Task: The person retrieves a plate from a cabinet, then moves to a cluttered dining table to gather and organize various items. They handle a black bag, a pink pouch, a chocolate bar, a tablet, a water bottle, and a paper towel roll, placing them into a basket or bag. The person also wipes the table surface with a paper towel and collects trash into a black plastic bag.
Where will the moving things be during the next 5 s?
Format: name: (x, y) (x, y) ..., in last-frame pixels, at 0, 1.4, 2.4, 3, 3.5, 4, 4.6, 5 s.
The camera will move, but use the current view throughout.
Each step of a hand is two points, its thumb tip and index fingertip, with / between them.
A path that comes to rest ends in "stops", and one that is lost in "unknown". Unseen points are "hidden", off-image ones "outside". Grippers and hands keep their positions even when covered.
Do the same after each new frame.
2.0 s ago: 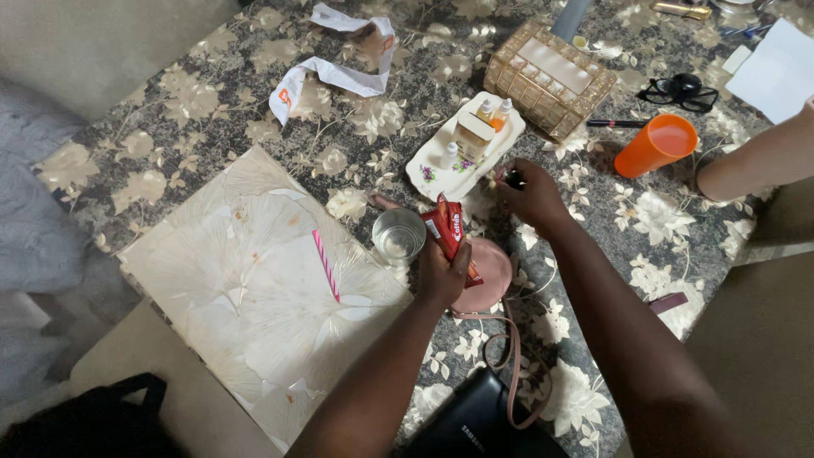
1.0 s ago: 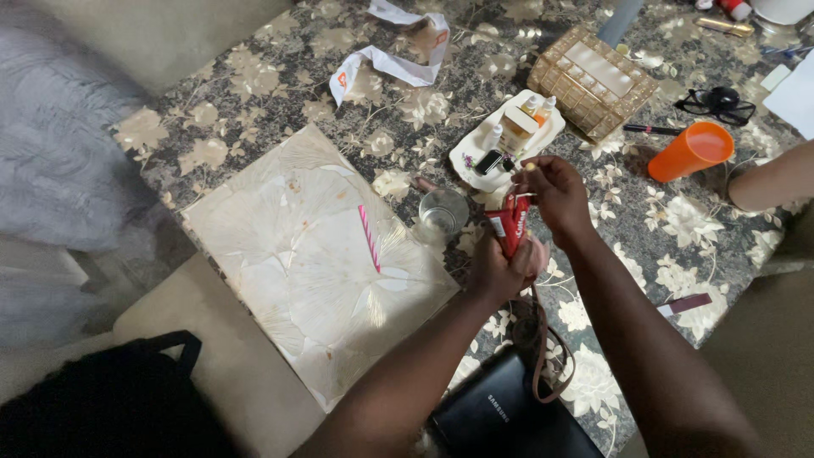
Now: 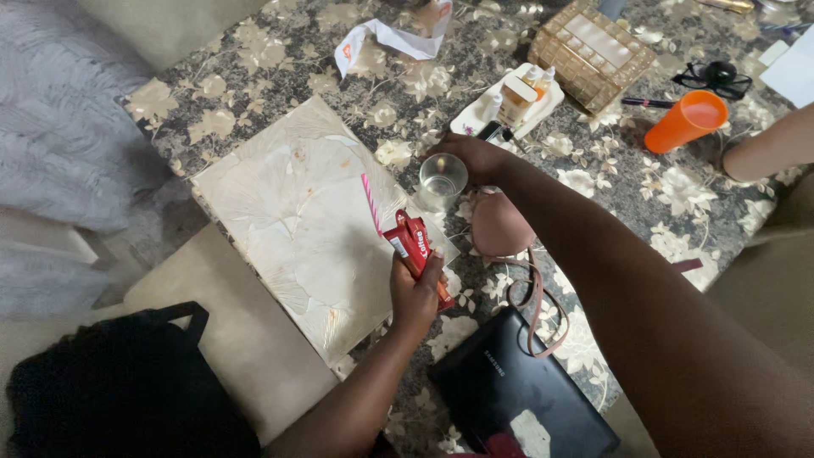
red coffee sachets: (416, 252) (477, 255) (482, 259) (363, 257) (336, 257) (308, 215) (313, 221) (302, 215)
round pink pouch with strap: (501, 224) (537, 269) (440, 241) (418, 234) (367, 238) (335, 187) (343, 187) (334, 187)
torn white paper with orange print: (401, 41) (401, 41) (401, 41) (401, 41) (401, 41) (401, 41) (403, 37) (602, 50)
left hand: (439, 254)/(428, 247) (493, 249)/(486, 259) (508, 281)/(503, 255) (391, 250)/(376, 242) (358, 248)/(349, 248) (327, 208)/(328, 219) (336, 219)/(335, 230) (326, 207)/(323, 210)
right hand: (451, 184)/(430, 160) (573, 257)/(570, 270) (522, 270)/(518, 263) (440, 252)/(450, 252) (415, 252)/(412, 267) (428, 89)/(421, 64) (433, 70)/(437, 57) (633, 133)/(650, 137)

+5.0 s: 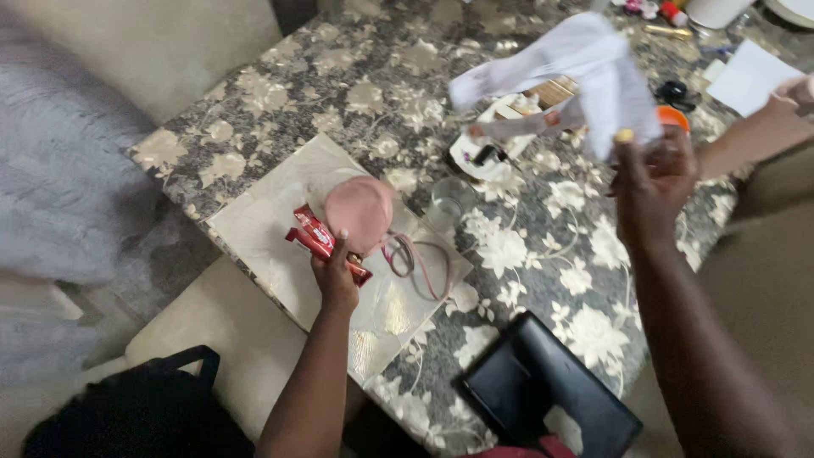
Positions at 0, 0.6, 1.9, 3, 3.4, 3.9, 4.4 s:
red coffee sachets: (322, 242) (629, 243) outside outside outside outside outside
round pink pouch with strap: (359, 212) outside outside outside outside hidden hidden
torn white paper with orange print: (591, 76) outside outside outside outside outside outside
left hand: (346, 232)/(341, 236) (743, 306)/(713, 276) outside outside outside outside outside
right hand: (624, 142)/(638, 145) outside outside outside outside outside outside

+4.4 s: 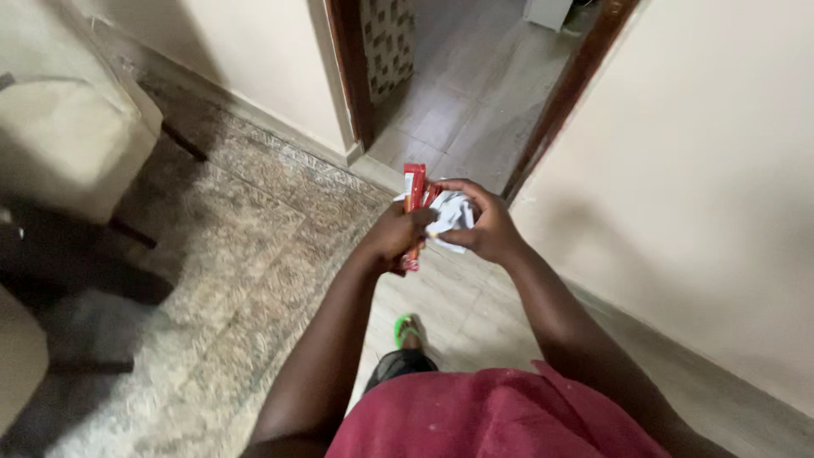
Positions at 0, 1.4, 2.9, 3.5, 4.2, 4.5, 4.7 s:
red coffee sachets: (415, 210) outside outside outside hidden hidden hidden
torn white paper with orange print: (450, 214) outside outside outside hidden hidden hidden
left hand: (431, 213)/(432, 220) outside outside outside outside (231, 53)/(215, 70) (181, 106)/(172, 116)
right hand: (439, 242)/(437, 190) outside outside outside outside outside/(198, 4) (176, 48)/(165, 62)

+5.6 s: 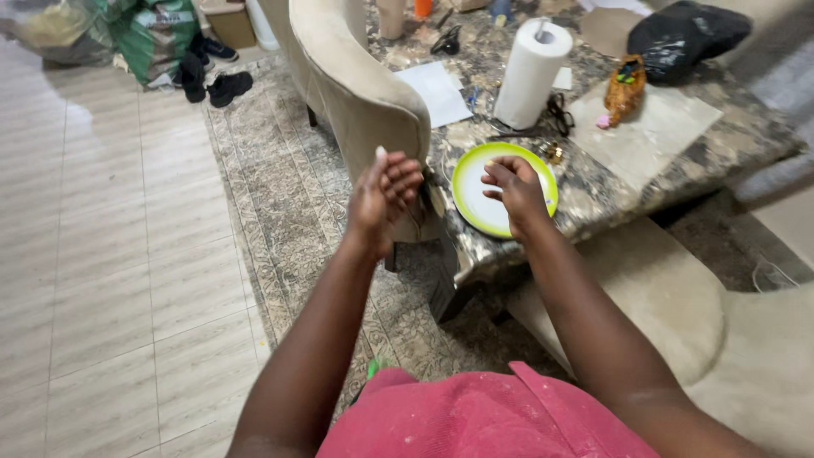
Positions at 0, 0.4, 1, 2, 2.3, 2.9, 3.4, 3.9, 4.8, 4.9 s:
white paper sheet: (434, 94) (434, 94) (420, 92) (467, 125) (463, 129) (459, 104) (454, 94) (458, 104) stops
paper towel roll on holder: (530, 74) (530, 74) (530, 74) (537, 80) (554, 47) (542, 5) outside stops
black folded eyeglasses: (445, 39) (445, 39) (445, 39) (445, 39) (445, 39) (445, 39) (445, 39) (445, 39) (485, 26) (490, 30)
left hand: (378, 155)/(403, 158) (424, 1)/(424, 10) (434, 78)/(425, 44) (468, 125)/(458, 125) (463, 126)/(462, 121) (464, 105)/(472, 101) (468, 86)/(457, 80) (470, 108)/(462, 92) (481, 74)/(467, 87) (480, 76)/(468, 87)
right hand: (491, 167)/(494, 165) (445, 121)/(453, 116) (448, 91)/(452, 87) (550, 38)/(543, 34) outside outside (505, 0)/outside (480, 55)/(488, 42) (490, 36)/(486, 30) (494, 43)/(494, 34)

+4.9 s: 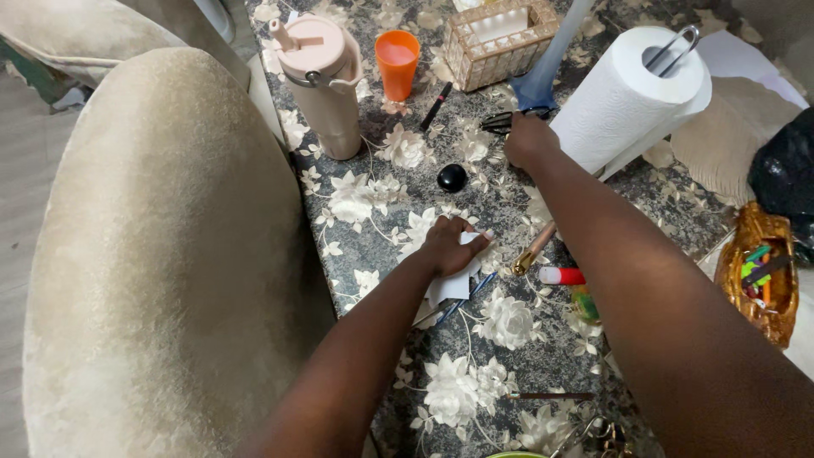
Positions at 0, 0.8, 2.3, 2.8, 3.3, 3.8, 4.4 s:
white paper sheet: (457, 274) (457, 274) (288, 166) (294, 146) (519, 339) hidden hidden
black folded eyeglasses: (511, 122) (528, 120) stops
black cosmetic pen with pink band: (435, 107) (429, 115) (401, 79) (459, 98) (763, 377) outside hidden
pink tumbler with handle: (323, 88) (323, 88) (315, 80) (354, 78) (551, 312) hidden hidden
orange plastic cup: (397, 65) (397, 65) (392, 64) (433, 81) (670, 352) outside hidden
left hand: (490, 238)/(470, 231) (490, 252)/(471, 238) (363, 133)/(368, 76) (358, 67)/(340, 39) (589, 232)/(539, 193) unknown
right hand: (517, 138)/(518, 117) (464, 124)/(426, 97) (406, 94)/(401, 56) (441, 103)/(448, 91) (709, 402)/(708, 375) outside unknown

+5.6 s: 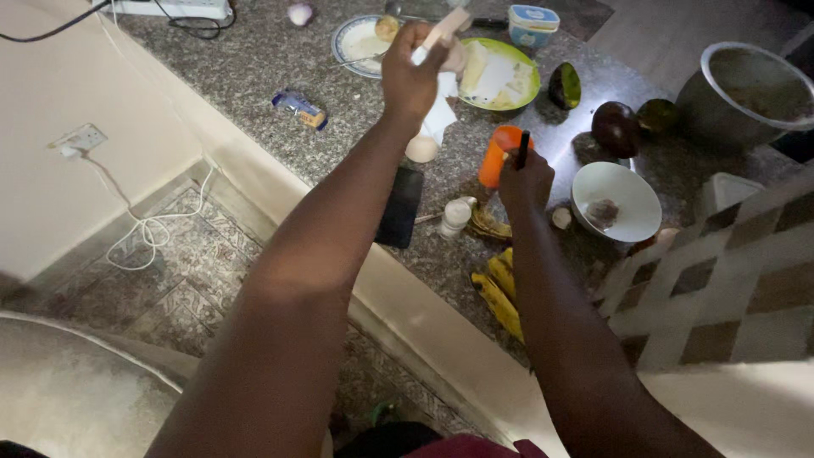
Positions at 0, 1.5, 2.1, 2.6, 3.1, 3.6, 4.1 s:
pink tumbler with handle: (432, 95) (461, 179) hidden hidden hidden hidden hidden
orange plastic cup: (502, 156) (592, 293) hidden hidden hidden hidden hidden
left hand: (445, 39)/(436, 36) (293, 287)/(368, 204) outside outside outside outside outside
right hand: (509, 154)/(511, 151) (460, 374)/(458, 319) outside outside outside outside outside

